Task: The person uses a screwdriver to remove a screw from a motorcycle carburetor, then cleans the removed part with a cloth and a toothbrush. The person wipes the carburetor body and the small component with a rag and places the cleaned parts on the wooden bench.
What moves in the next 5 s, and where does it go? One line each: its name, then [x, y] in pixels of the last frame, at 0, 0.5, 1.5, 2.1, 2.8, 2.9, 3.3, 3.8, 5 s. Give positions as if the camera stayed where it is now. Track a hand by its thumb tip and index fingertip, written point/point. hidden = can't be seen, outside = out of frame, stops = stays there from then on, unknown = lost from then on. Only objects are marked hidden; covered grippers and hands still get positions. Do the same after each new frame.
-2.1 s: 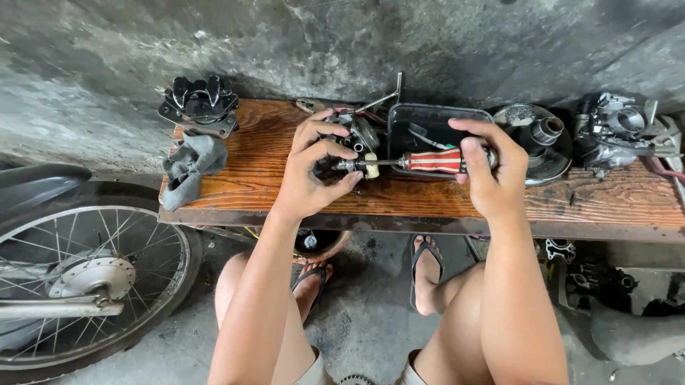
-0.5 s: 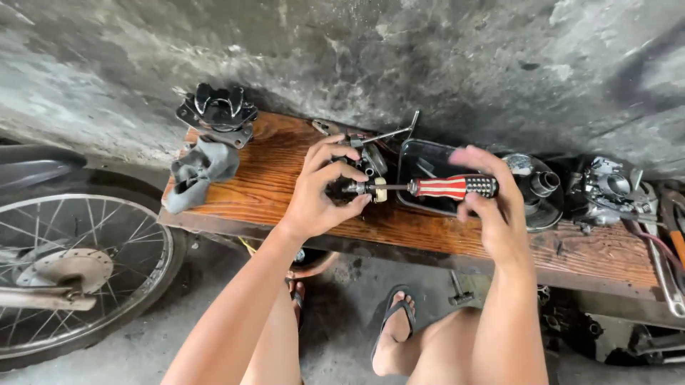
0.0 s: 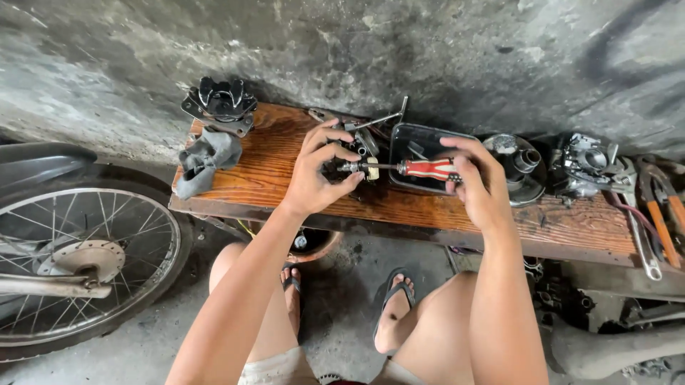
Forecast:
red and white flag-pattern screwdriver: [426, 168] [424, 166] [423, 168] [423, 169] [425, 166] [424, 167] [420, 167] [419, 169] [439, 215]
left hand: [363, 172]/[357, 159] [364, 173]/[356, 161] [362, 171]/[355, 161] [363, 173]/[355, 163] [363, 172]/[355, 161] [363, 172]/[355, 161] [362, 172]/[354, 161] [363, 174]/[355, 162] [329, 144]/[334, 123]
right hand: [462, 158]/[447, 146] [455, 170]/[453, 134] [455, 153]/[451, 136] [454, 151]/[449, 137] [449, 161]/[446, 138] [455, 155]/[446, 143] [443, 160]/[437, 149] [441, 152]/[437, 157] [461, 204]/[457, 206]

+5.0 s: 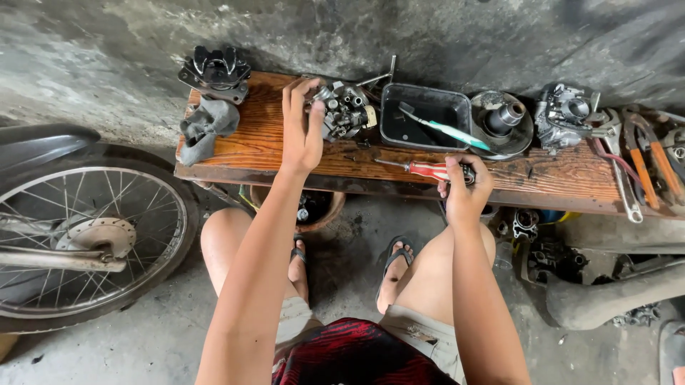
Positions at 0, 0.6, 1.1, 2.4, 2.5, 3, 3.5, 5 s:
red and white flag-pattern screwdriver: [430, 170] [427, 170] [425, 174] [422, 171] [421, 171] [428, 170] [309, 71] [312, 80]
metal carburetor with cream fuel filter: [344, 110] [343, 110] [350, 110] [276, 109] [274, 110] [274, 124] [271, 130] [288, 127]
gray rag: [208, 128] [208, 128] [208, 128] [208, 128] [208, 128] [208, 128] [208, 128] [130, 150]
left hand: [317, 101]/[321, 80] [369, 137]/[330, 77] [361, 143]/[346, 70] [284, 119]/[250, 90] [283, 121]/[248, 83] [290, 154]/[250, 103] [283, 159]/[253, 110] [294, 176]/[262, 128]
right hand: [451, 158]/[448, 161] [451, 156]/[448, 159] [449, 158]/[445, 163] [446, 158]/[441, 161] [445, 159]/[440, 162] [457, 157]/[451, 160] [318, 80]/[325, 69] [139, 131]/[142, 124]

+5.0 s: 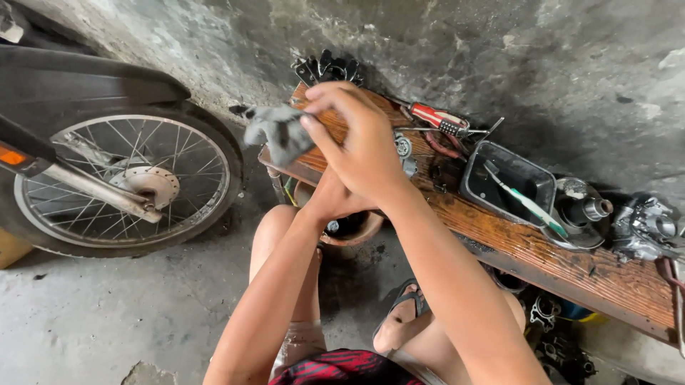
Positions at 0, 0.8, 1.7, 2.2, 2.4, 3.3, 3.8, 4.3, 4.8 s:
metal carburetor with cream fuel filter: [398, 155] [381, 169] [387, 172] stops
gray rag: [278, 130] [396, 203] [400, 199] [411, 210] [400, 211] [412, 207] [411, 193] [415, 220] [409, 214]
left hand: [386, 203]/[372, 146] [397, 186]/[374, 155] [402, 194]/[381, 159] [401, 192]/[375, 159] stops
right hand: [303, 121]/[307, 115] [389, 179]/[398, 182] [402, 183]/[392, 178] [419, 189]/[414, 180] [400, 191]/[393, 177] [398, 199]/[391, 182] [411, 200]/[394, 185] [421, 201]/[410, 187] [417, 196]/[398, 186]

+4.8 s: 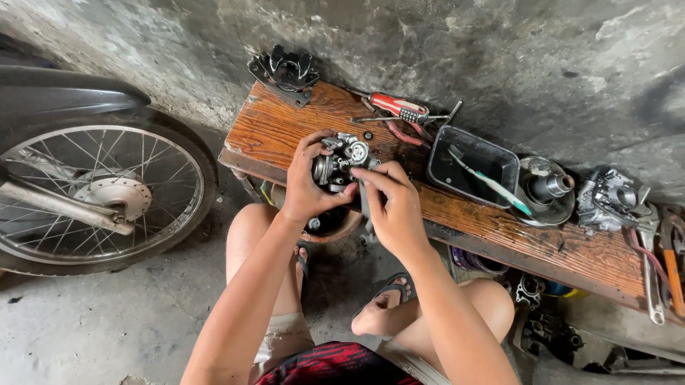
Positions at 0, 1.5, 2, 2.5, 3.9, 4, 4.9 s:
metal carburetor with cream fuel filter: [340, 161] [337, 161] [336, 154] [344, 126] [340, 118] stops
gray rag: [367, 199] [277, 122] [277, 122] [277, 122] [266, 137] [280, 152] [387, 173]
small round dark metal part: [368, 136] [368, 136] [372, 118] [392, 160] [388, 167] [389, 170] [418, 191]
left hand: [357, 182]/[328, 151] [351, 177]/[320, 151] [347, 165]/[320, 143] [359, 137]/[324, 125] [270, 139]/[253, 123] [284, 158]/[271, 137] [377, 167]/[384, 184]
right hand: [369, 179]/[351, 171] [376, 127]/[372, 127] [371, 119]/[368, 117] [400, 159]/[399, 156] [391, 173]/[392, 167] [391, 177]/[394, 169] [416, 194]/[418, 188]

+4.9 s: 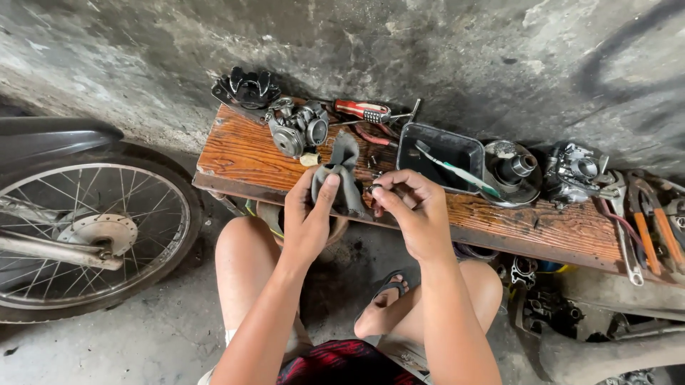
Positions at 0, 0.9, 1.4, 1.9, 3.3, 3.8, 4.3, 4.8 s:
gray rag: [340, 176] [363, 189] [367, 180] [374, 179] [370, 193] [370, 203] [378, 192] [377, 188]
small round dark metal part: [376, 188] [378, 196] [383, 186] [388, 187] [391, 203] [386, 209] [396, 192] [400, 193]
left hand: [328, 172]/[339, 187] [359, 174]/[370, 200] [373, 189]/[371, 196] [370, 173]/[379, 191] [374, 202]/[372, 210] [379, 209]/[371, 214] [383, 195]/[381, 206] [377, 179]/[378, 203]
right hand: [374, 192]/[376, 186] [380, 200]/[399, 185] [385, 195]/[388, 185] [390, 195]/[393, 193] [397, 207]/[403, 202] [389, 218]/[392, 210] [398, 197]/[399, 192] [403, 192]/[401, 191]

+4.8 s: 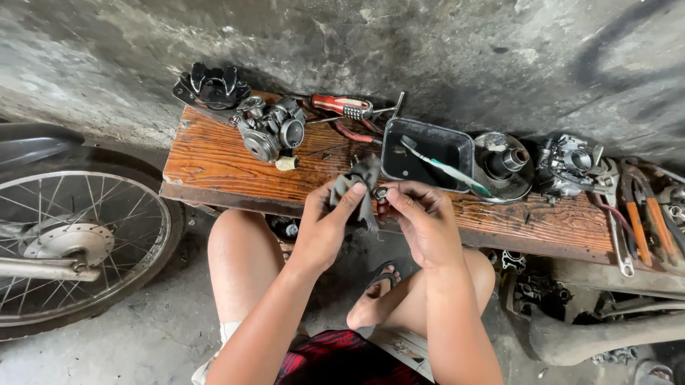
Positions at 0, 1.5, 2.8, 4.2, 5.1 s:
metal carburetor with cream fuel filter: [271, 127] [271, 127] [271, 127] [279, 137] [293, 154]
gray rag: [358, 190] [360, 198] [313, 183] [210, 149] [210, 149]
small round dark metal part: [382, 194] [378, 202] [371, 190] [347, 169] [302, 149]
left hand: [357, 181]/[359, 206] [360, 188]/[358, 216] [318, 177]/[320, 170] [308, 151]/[254, 115] [318, 174]/[272, 139]
right hand: [386, 192]/[384, 191] [380, 201]/[380, 202] [377, 193]/[376, 189] [353, 176]/[355, 164] [304, 150]/[306, 142]

